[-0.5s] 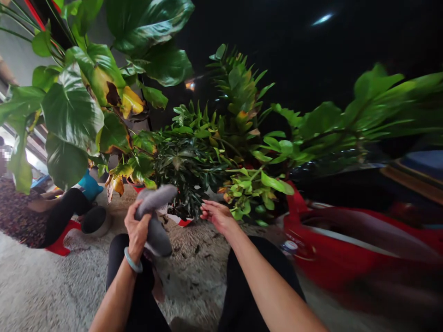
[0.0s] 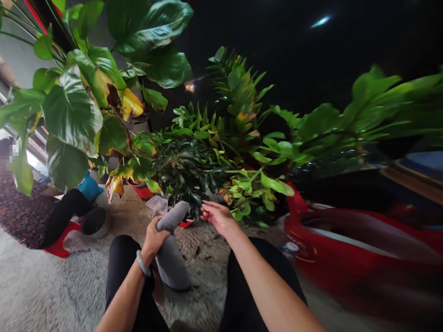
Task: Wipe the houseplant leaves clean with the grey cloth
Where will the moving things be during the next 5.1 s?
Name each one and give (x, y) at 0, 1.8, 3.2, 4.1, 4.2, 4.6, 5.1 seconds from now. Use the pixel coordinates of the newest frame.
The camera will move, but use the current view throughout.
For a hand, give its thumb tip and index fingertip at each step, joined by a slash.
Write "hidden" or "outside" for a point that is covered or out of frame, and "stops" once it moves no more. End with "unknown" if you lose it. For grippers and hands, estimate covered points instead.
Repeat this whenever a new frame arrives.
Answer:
grey cloth: (168, 242) (188, 212) (145, 175) (172, 233) (171, 235) (158, 207) (187, 165)
left hand: (169, 233)/(167, 220) (183, 214)/(197, 200) (145, 182)/(141, 167) (169, 226)/(167, 213) (166, 230)/(164, 215) (158, 204)/(153, 193) (179, 183)/(181, 168)

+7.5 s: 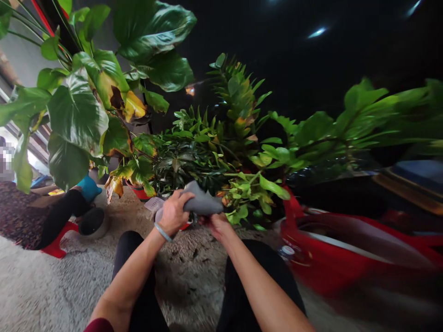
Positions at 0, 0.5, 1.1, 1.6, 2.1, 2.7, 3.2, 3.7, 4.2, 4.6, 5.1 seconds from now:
grey cloth: (196, 202) (190, 178) (190, 187) (148, 175) (141, 175) (159, 180) (177, 209) (194, 215) (191, 216) (192, 182) (180, 157)
left hand: (185, 212)/(195, 197) (176, 194)/(182, 179) (179, 202)/(187, 186) (145, 184)/(142, 171) (140, 186)/(134, 176) (151, 186)/(141, 175) (166, 213)/(167, 198) (185, 220)/(197, 203) (184, 221)/(194, 206) (182, 193)/(191, 177) (170, 175)/(174, 157)

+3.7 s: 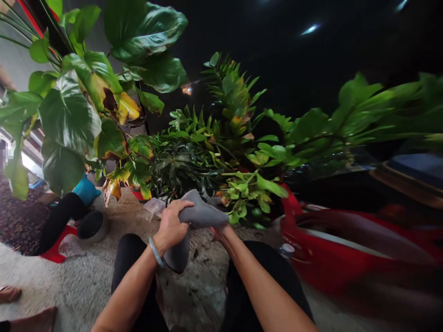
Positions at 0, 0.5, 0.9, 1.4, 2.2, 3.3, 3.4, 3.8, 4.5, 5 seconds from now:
grey cloth: (192, 217) (189, 218) (189, 183) (176, 157) (157, 230) (139, 181) (150, 213) (146, 189) (188, 174) (187, 168)
left hand: (183, 222)/(195, 205) (182, 223)/(192, 207) (179, 194)/(188, 178) (167, 177)/(169, 159) (155, 224)/(154, 212) (136, 189)/(131, 179) (149, 214)/(147, 202) (144, 199)/(138, 187) (179, 193)/(181, 177) (181, 183)/(183, 167)

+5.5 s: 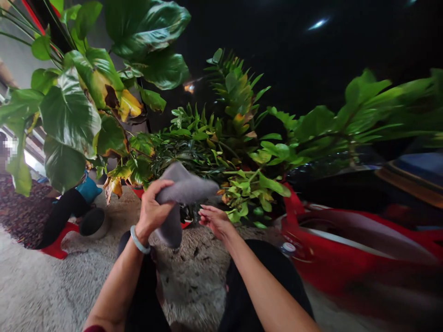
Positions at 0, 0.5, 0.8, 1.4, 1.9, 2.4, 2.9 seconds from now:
grey cloth: (176, 197) (167, 212) (152, 190) (157, 203) (146, 174) (201, 169) (174, 237)
left hand: (169, 201)/(171, 185) (159, 216)/(161, 204) (148, 197)/(146, 186) (155, 204)/(152, 192) (145, 185)/(140, 174) (191, 190)/(194, 173) (171, 231)/(169, 215)

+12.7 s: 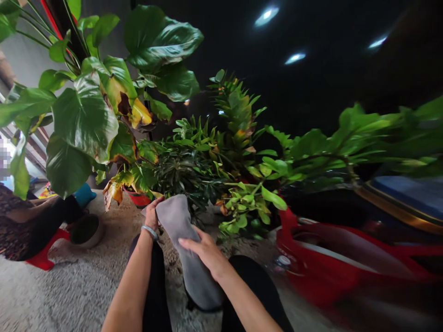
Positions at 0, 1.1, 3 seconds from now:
grey cloth: (190, 249) hidden (185, 214)
left hand: (165, 206)/(165, 200) (173, 204)/(171, 209) (154, 205)/(152, 203)

